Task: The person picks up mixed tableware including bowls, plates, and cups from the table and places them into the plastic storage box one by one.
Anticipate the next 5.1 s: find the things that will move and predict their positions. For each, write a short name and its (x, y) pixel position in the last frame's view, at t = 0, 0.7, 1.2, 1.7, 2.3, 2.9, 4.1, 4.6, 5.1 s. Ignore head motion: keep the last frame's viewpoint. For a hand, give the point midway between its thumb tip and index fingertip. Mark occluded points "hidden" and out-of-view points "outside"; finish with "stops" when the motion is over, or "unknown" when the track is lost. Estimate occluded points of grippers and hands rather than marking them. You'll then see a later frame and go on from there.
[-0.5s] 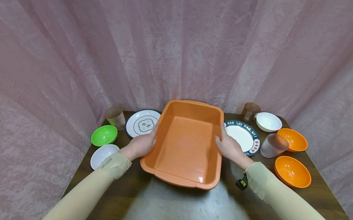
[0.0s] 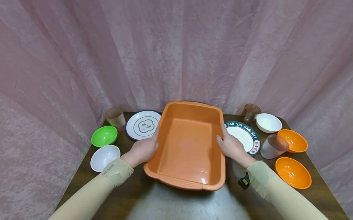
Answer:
orange plastic storage box: (188, 144) (190, 144) (191, 143) (191, 140) stops
left hand: (158, 133) (158, 135) (160, 135) (160, 134) (160, 131) (160, 131) (173, 144) (171, 144) (142, 128)
right hand: (218, 127) (218, 125) (218, 123) (217, 121) (217, 119) (217, 118) (215, 147) (202, 153) (183, 142)

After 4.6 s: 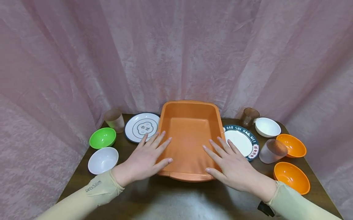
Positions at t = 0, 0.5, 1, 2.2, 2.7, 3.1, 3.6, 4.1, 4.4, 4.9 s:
white plate with central emblem: (143, 128) (143, 128) (143, 128) (143, 128) (143, 128) (143, 128) (143, 128) (143, 126) (143, 125) (140, 121)
left hand: (170, 147) (141, 131) (128, 136) (129, 139) (130, 137) (133, 136) (133, 133) (132, 130) (131, 125) (128, 118)
right hand: (202, 157) (182, 145) unknown

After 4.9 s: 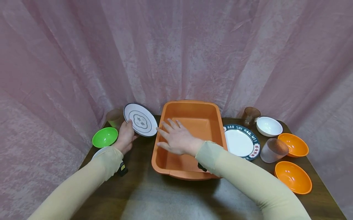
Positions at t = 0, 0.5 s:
white plate with central emblem: (141, 120) (134, 109)
left hand: (130, 118) (120, 109)

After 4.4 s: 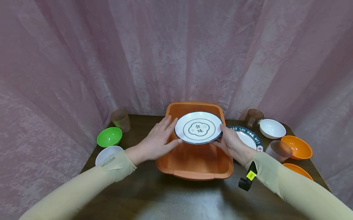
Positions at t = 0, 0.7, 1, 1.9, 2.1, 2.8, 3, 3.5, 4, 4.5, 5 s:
white plate with central emblem: (199, 128) (195, 125) (191, 125) (191, 129) stops
left hand: (178, 129) (187, 144) (186, 145) unknown
right hand: (217, 123) (204, 121) (201, 123) (201, 128) (202, 128) (205, 130) (205, 129) (207, 117) (211, 131) (213, 142) (215, 141)

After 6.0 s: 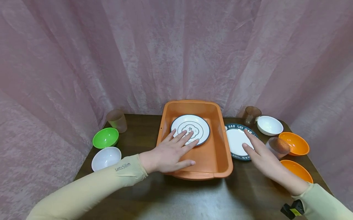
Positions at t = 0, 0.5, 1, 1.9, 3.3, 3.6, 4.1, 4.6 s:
left hand: (195, 151) (213, 162) (228, 171) unknown
right hand: (240, 136) (250, 146) (250, 155) (248, 155) (243, 151) (246, 152) (246, 148) (250, 145)

